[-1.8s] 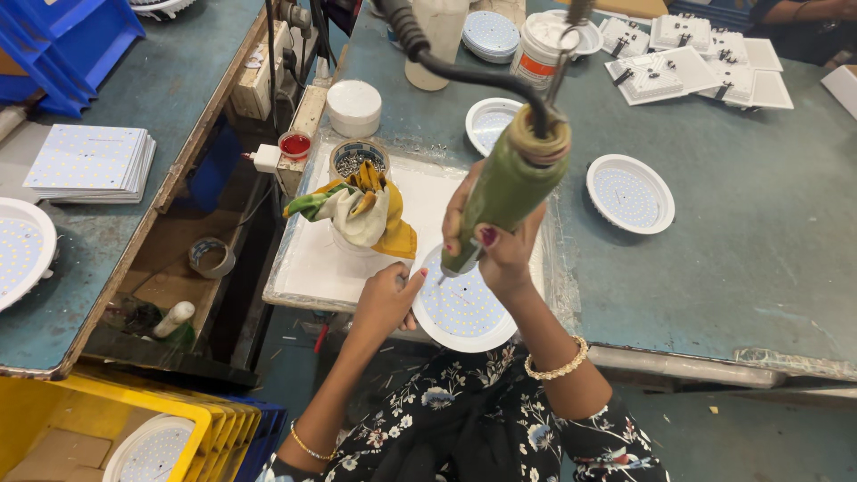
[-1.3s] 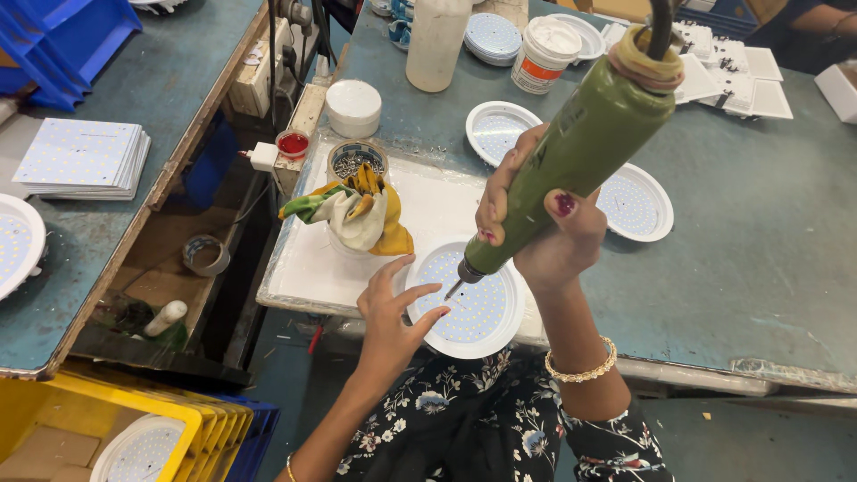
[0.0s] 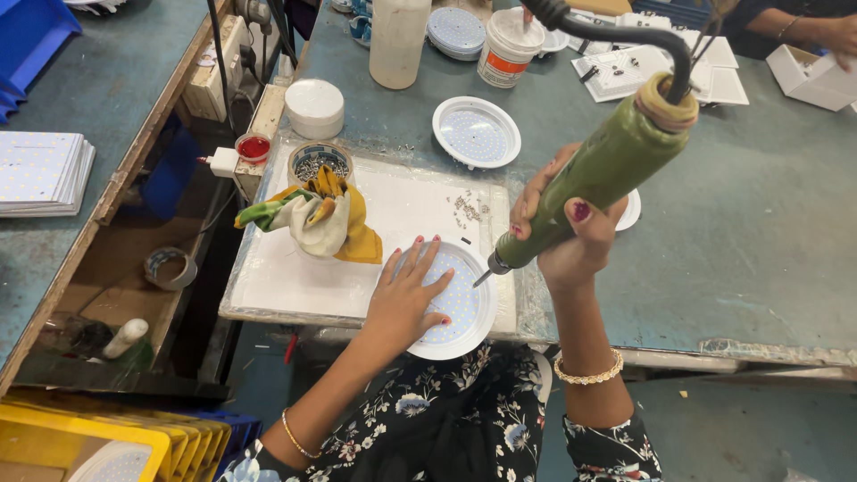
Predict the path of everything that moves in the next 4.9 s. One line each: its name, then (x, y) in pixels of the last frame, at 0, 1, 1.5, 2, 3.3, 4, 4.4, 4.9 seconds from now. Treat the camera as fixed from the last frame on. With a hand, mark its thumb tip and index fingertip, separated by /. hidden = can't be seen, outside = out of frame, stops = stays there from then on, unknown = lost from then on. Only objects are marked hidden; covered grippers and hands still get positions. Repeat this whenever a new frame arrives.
green electric screwdriver: (596, 174) (587, 187) (684, 168) (660, 180) (663, 180) (670, 226) (647, 225) (620, 264)
left hand: (447, 325)/(453, 272) (449, 322)/(451, 267) (462, 218)/(463, 216) (458, 228)/(462, 224) (483, 209)/(475, 203) (467, 323)/(459, 301) (464, 323)/(457, 297) (435, 330)/(452, 274)
right hand: (575, 203)/(556, 166) (566, 216)/(552, 181) (677, 209)/(630, 174) (653, 213)/(609, 181) (659, 212)/(613, 187) (763, 245)/(648, 217) (727, 242)/(627, 217) (620, 298)/(575, 253)

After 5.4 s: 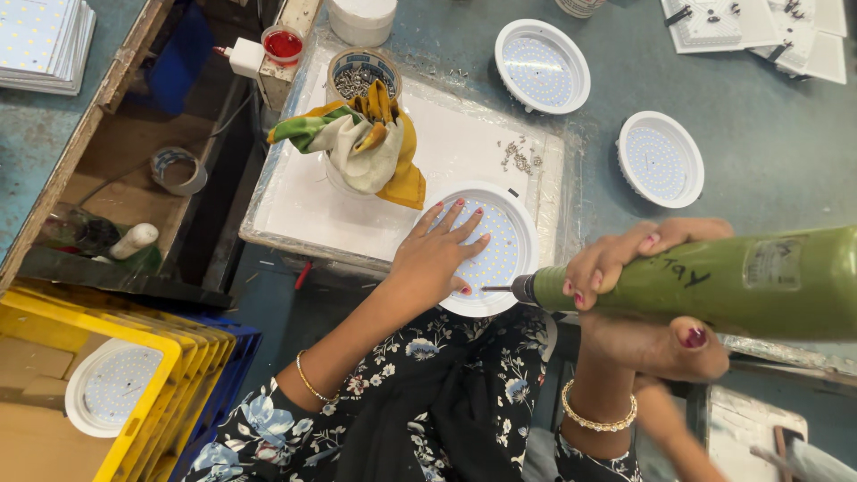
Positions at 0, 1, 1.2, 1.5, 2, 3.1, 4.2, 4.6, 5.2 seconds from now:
green electric screwdriver: (710, 281) (809, 253) (834, 252) (817, 247) (788, 248) (776, 245) outside (815, 175) (655, 76)
left hand: (463, 293)/(488, 239) (504, 154)/(504, 154) (513, 133)/(516, 134) (511, 132)/(514, 135) (511, 127)/(519, 129) (518, 147)/(526, 133) (495, 306)/(495, 297) (472, 258)/(468, 240) (434, 214)/(413, 227)
right hand: (696, 323)/(656, 253) outside/(768, 228) (843, 295)/(755, 227) (798, 289)/(736, 226) (774, 288)/(722, 219) (753, 295)/(709, 219) outside/(809, 230) (776, 229)/(722, 150) (624, 113)/(596, 78)

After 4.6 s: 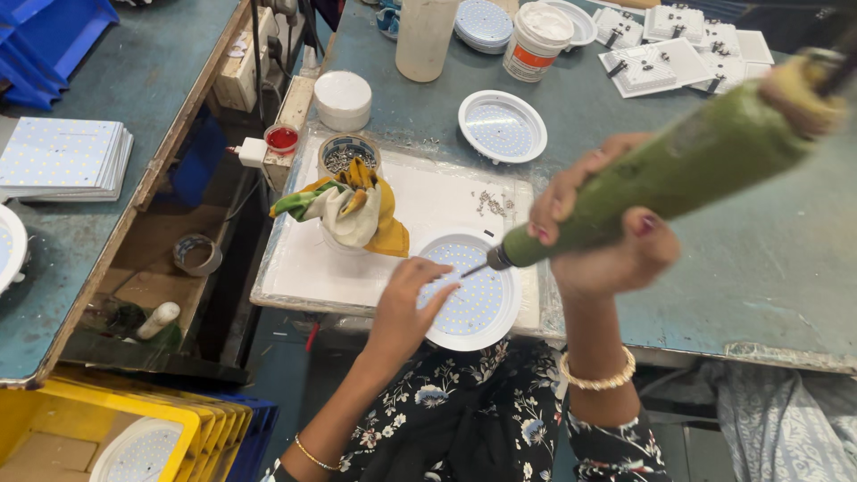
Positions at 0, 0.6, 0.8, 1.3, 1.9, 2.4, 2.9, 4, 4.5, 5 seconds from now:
green electric screwdriver: (663, 174) (545, 122) (534, 128) (520, 132) (578, 90) (557, 69) (594, 106) (657, 176) (657, 183) (635, 180)
left hand: (451, 287)/(446, 272) (418, 255)/(402, 271) (423, 255)/(399, 274) (424, 256)/(403, 277) (408, 257)/(400, 265) (400, 263)/(391, 279) (438, 276)/(429, 256) (469, 311)/(454, 302) (470, 314)/(450, 307) (438, 299)/(432, 283)
right hand: (642, 217)/(604, 166) (526, 150)/(510, 128) (519, 151)/(503, 131) (508, 145)/(497, 130) (617, 64)/(577, 55) (549, 76)/(537, 62) (656, 93)/(591, 90) (769, 176)/(659, 164) (774, 197)/(640, 172) (637, 226)/(567, 183)

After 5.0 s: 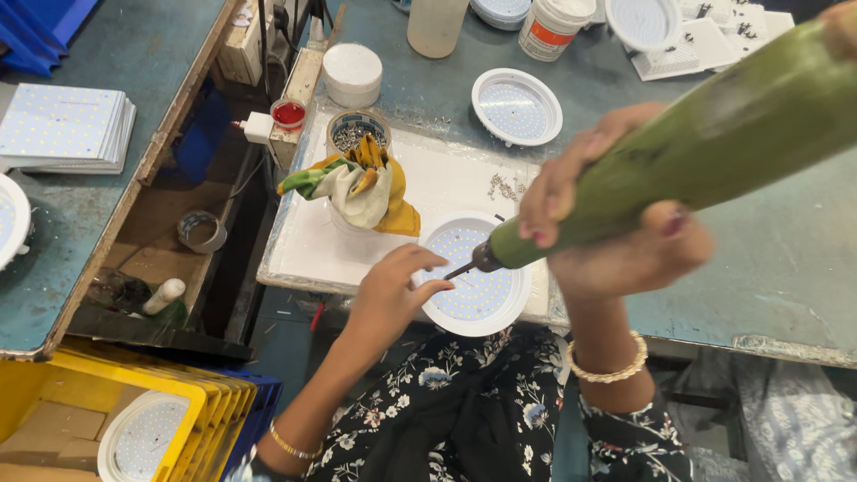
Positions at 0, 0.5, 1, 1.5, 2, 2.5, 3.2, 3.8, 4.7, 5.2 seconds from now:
green electric screwdriver: (676, 161) (545, 186) (508, 220) (501, 232) (589, 143) (595, 121) (566, 125) (673, 177) (674, 213) (674, 231)
left hand: (448, 282)/(442, 266) (424, 259)/(417, 273) (427, 252)/(419, 271) (428, 248)/(418, 268) (434, 234)/(415, 250) stops
right hand: (677, 211)/(597, 163) (519, 228)/(503, 178) (476, 272)/(470, 213) (476, 270)/(473, 260) (570, 174)/(550, 136) (581, 151)/(554, 125) (547, 159)/(529, 122) (660, 204)/(633, 167) (648, 238)/(620, 199) (648, 266)/(622, 216)

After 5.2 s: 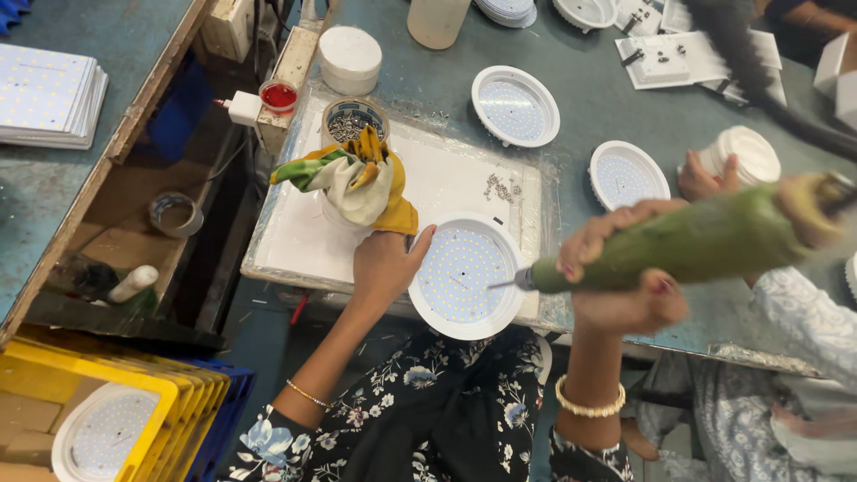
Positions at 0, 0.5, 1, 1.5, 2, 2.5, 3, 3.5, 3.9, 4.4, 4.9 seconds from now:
green electric screwdriver: (683, 244) (673, 281) (678, 300) (670, 299) (655, 319) (675, 255) (701, 255) (713, 253) (627, 253) (600, 237) (610, 162)
round white LED light housing: (466, 276) (457, 275) (459, 268) (452, 256) (437, 251) (447, 277) (456, 276) (415, 313) (113, 311) outside outside
left hand: (433, 232)/(409, 247) (433, 229)/(408, 247) (434, 228)/(408, 246) (437, 227)/(412, 242) (440, 226)/(413, 248) (439, 239)/(413, 248) (435, 242)/(423, 235) (382, 277)/(376, 263) (127, 285)/(127, 288) outside outside
right hand: (656, 278)/(629, 224) (667, 321)/(616, 271) (675, 343)/(615, 276) (672, 340)/(614, 268) (667, 369)/(612, 284) (739, 296)/(651, 232) (768, 280)/(676, 220) (804, 283)/(677, 237) (673, 229)/(652, 224) (621, 217)/(621, 224) (652, 180)/(606, 181)

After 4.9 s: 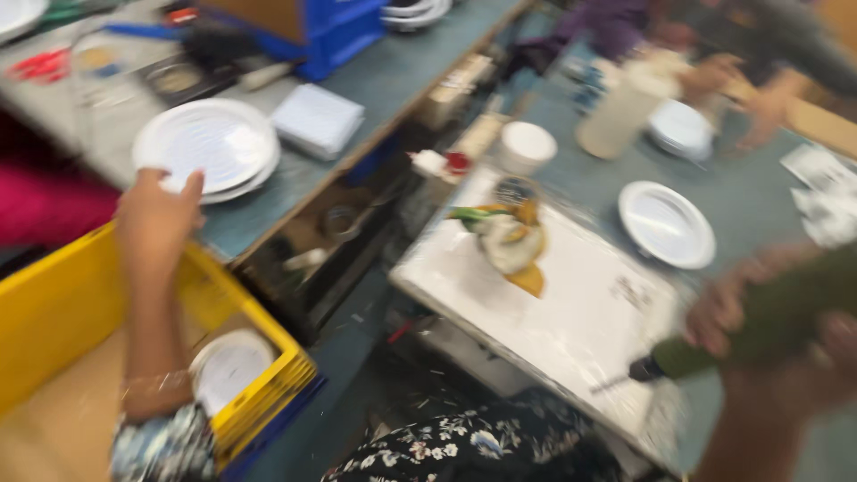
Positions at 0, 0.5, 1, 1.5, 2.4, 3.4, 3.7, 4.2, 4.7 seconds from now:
green electric screwdriver: (770, 315) (846, 214) outside (853, 252) hidden (550, 128) (550, 128) (550, 128) hidden
round white LED light housing: (205, 145) (355, 190) hidden hidden hidden hidden hidden hidden hidden
round white LED light housing: (666, 225) (666, 225) (679, 233) (583, 381) (570, 375) (575, 372) (582, 383) (580, 380) (583, 376)
left hand: (200, 177)/(165, 176) (605, 291)/(602, 286) (651, 224)/(639, 211) (524, 362)/(528, 332) (543, 418)/(585, 353) (527, 403)/(592, 376) (536, 428)/(576, 357) (526, 419)/(578, 361) (541, 334)/(545, 313)
right hand: (820, 341)/(762, 326) outside outside outside (608, 378)/(612, 368) (611, 381)/(612, 369) (608, 384)/(611, 375) (607, 386)/(608, 378) (614, 384)/(614, 378)

